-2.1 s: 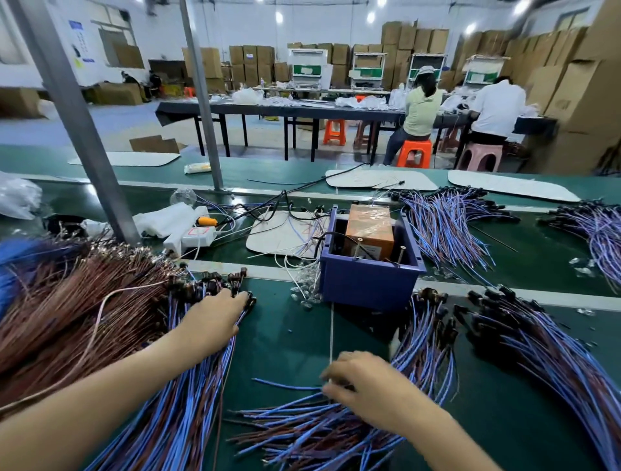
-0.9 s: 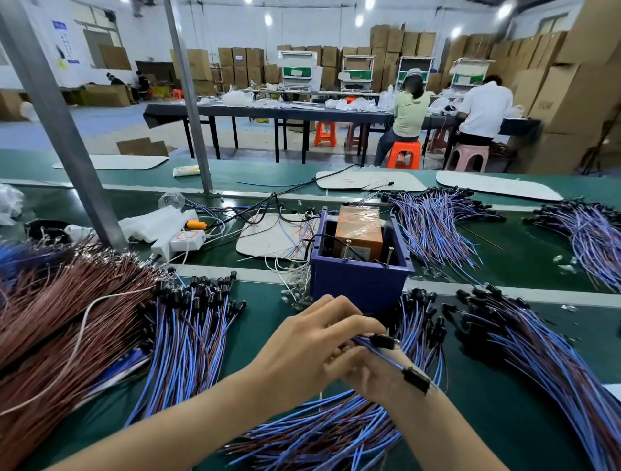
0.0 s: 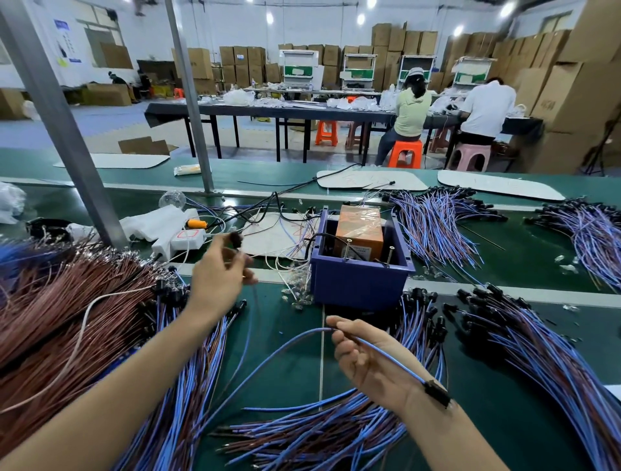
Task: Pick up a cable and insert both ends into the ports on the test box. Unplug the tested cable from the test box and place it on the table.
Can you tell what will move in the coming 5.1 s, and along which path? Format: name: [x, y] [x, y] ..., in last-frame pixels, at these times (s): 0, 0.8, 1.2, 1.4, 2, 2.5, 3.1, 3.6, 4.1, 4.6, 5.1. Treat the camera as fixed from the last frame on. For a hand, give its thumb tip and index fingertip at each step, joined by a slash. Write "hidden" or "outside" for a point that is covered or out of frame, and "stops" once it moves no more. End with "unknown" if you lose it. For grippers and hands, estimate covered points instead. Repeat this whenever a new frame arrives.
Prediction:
blue and brown cable with black socket: [293, 340] [377, 302] [361, 331] [363, 373] [377, 344] [373, 345] [371, 336] [373, 341] [372, 341] [359, 340] [380, 387]
left hand: [242, 253]/[241, 240] [306, 340]/[324, 348] [266, 328]/[281, 331] [289, 338]/[297, 344] [343, 295]/[342, 292] [346, 269]/[354, 276] [343, 265]/[350, 269] [347, 266]/[354, 272] [349, 267]/[356, 273] [325, 286]/[337, 288] [298, 441]/[324, 428]
right hand: [334, 328]/[324, 324] [437, 291]/[419, 273] [432, 297]/[422, 310] [407, 290]/[416, 336] [347, 303]/[336, 304] [392, 291]/[393, 280] [384, 283]/[385, 269] [386, 283]/[386, 269] [384, 285]/[384, 271] [357, 355]/[352, 343] [421, 339]/[416, 314]

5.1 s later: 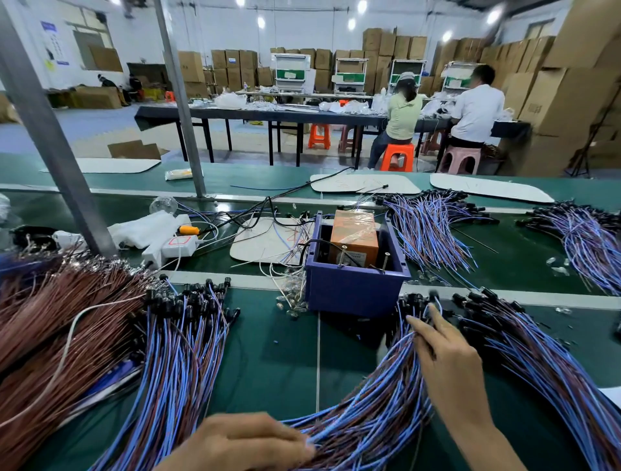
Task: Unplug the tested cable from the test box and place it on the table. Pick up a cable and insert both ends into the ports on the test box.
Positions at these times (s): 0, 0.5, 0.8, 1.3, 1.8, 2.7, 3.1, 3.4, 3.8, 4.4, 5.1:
blue and brown cable with black socket: hidden hidden [204, 351] [380, 363] [352, 380] [357, 378] [357, 373] [357, 373] [358, 376] [355, 382] [366, 404]
left hand: [295, 460]/[321, 445] [239, 345]/[237, 307] [245, 315]/[258, 302] [317, 392]/[351, 368] [258, 383]/[262, 384] [341, 277]/[344, 283] [334, 274]/[337, 281] [337, 275]/[340, 282] [338, 276]/[340, 282] [265, 338]/[279, 335] outside/[235, 465]
right hand: [418, 346]/[413, 321] [390, 352]/[368, 332] [373, 351]/[351, 337] [395, 314]/[373, 296] [393, 313]/[395, 288] [383, 302]/[387, 297] [385, 291]/[382, 283] [380, 292]/[377, 282] [380, 291]/[378, 282] [355, 393]/[344, 374] [393, 392]/[397, 393]

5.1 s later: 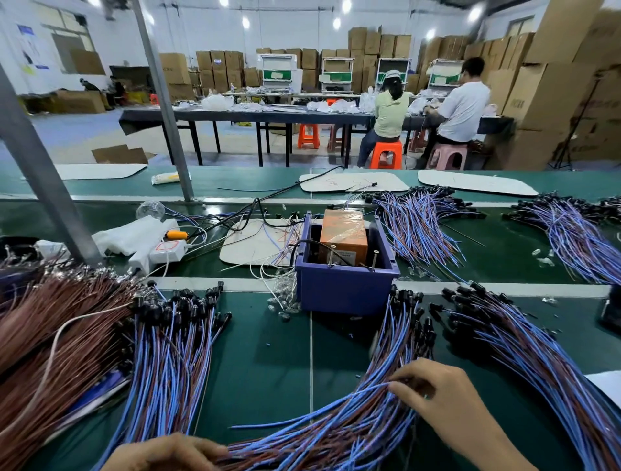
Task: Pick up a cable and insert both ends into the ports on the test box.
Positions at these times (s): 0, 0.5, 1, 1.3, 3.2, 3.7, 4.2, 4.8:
blue and brown cable with black socket: hidden hidden hidden [247, 354] [354, 281] [365, 308] [364, 349] [366, 349]
left hand: outside [199, 454]/[223, 453] [183, 335]/[190, 326] [239, 294]/[249, 282] [59, 252]/[112, 227] [277, 223]/[293, 240] [317, 258]/[326, 282] [321, 258]/[327, 278]
right hand: [386, 390]/[389, 390] [389, 339]/[382, 335] [391, 353]/[382, 343] [344, 325]/[313, 343] [476, 260]/[471, 255] [428, 252]/[408, 263] [422, 277]/[412, 275] [427, 280]/[414, 283]

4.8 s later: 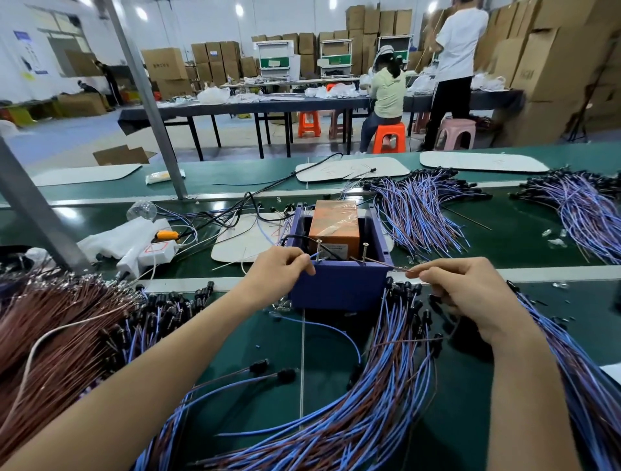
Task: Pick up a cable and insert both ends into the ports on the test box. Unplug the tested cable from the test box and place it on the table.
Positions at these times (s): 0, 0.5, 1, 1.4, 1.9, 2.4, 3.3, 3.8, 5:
blue and brown cable with black socket: [356, 350] [356, 350] [362, 347] [340, 327] [296, 265] [332, 338] [307, 358] hidden hidden
blue and brown cable with black socket: [197, 400] [197, 400] [197, 400] [197, 400] [197, 400] [197, 400] [190, 387] [210, 323] [352, 373]
left hand: [306, 254]/[313, 275] [303, 253]/[312, 272] [309, 257]/[320, 275] [346, 216]/[369, 220] unknown
right hand: [421, 273]/[406, 277] [425, 271]/[409, 274] [433, 262]/[421, 267] [352, 270]/[345, 259] [335, 361]/[331, 362] [412, 290]/[394, 289] [339, 333]/[327, 329] [308, 328]/[279, 318] [338, 264]/[337, 263]

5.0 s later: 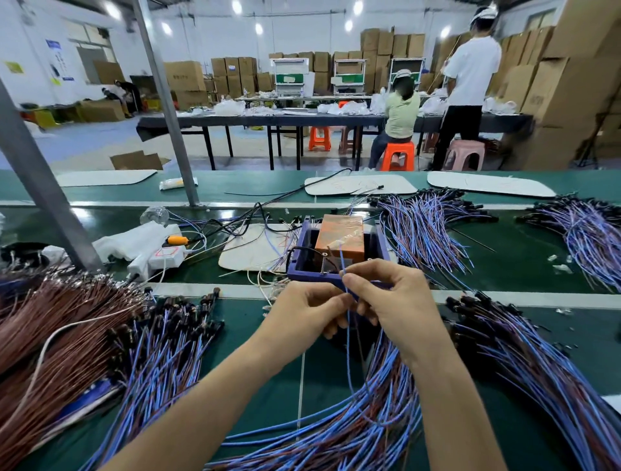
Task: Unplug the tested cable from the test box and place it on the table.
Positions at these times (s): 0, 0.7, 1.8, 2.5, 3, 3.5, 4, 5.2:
blue and brown cable with black socket: [351, 384] [346, 410] [350, 398] [354, 395] [342, 398] stops
left hand: [350, 296]/[358, 315] [317, 299]/[327, 308] [319, 281]/[330, 291] [330, 281]/[320, 254] [319, 267]/[322, 259] [319, 266]/[325, 263] [317, 267]/[324, 262] [315, 272]/[318, 271]
right hand: [342, 277]/[342, 276] [390, 294]/[383, 291] [374, 292]/[364, 290] [363, 292]/[371, 264] [359, 282]/[368, 267] [364, 287]/[367, 268] [366, 290]/[366, 269] [382, 285]/[366, 276]

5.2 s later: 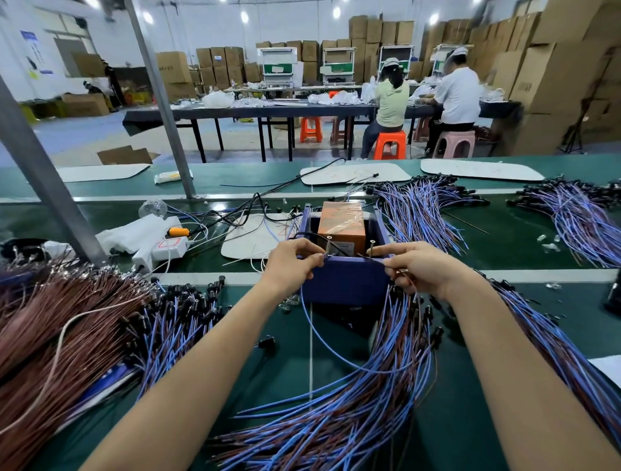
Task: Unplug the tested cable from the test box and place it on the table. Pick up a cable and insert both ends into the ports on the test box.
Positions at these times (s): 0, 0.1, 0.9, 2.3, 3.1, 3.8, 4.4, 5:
blue and brown cable with black socket: [354, 365] [353, 364] [357, 365] [346, 415] hidden hidden hidden hidden
blue and brown cable with black socket: [257, 345] [257, 345] [257, 345] [257, 345] [257, 345] [286, 336] [340, 343] [361, 337]
left hand: [320, 255]/[323, 254] [320, 255]/[322, 255] [320, 253]/[323, 255] [343, 326]/[351, 312] [163, 421]/[221, 414] [318, 324]/[325, 321] [248, 344]/[256, 351] [338, 278]/[337, 274]
right hand: [385, 265]/[369, 257] [383, 261]/[369, 257] [383, 256]/[378, 257] [334, 317]/[340, 324] [426, 327]/[392, 297] [318, 310]/[300, 302] [398, 290]/[401, 290] [338, 278]/[333, 276]

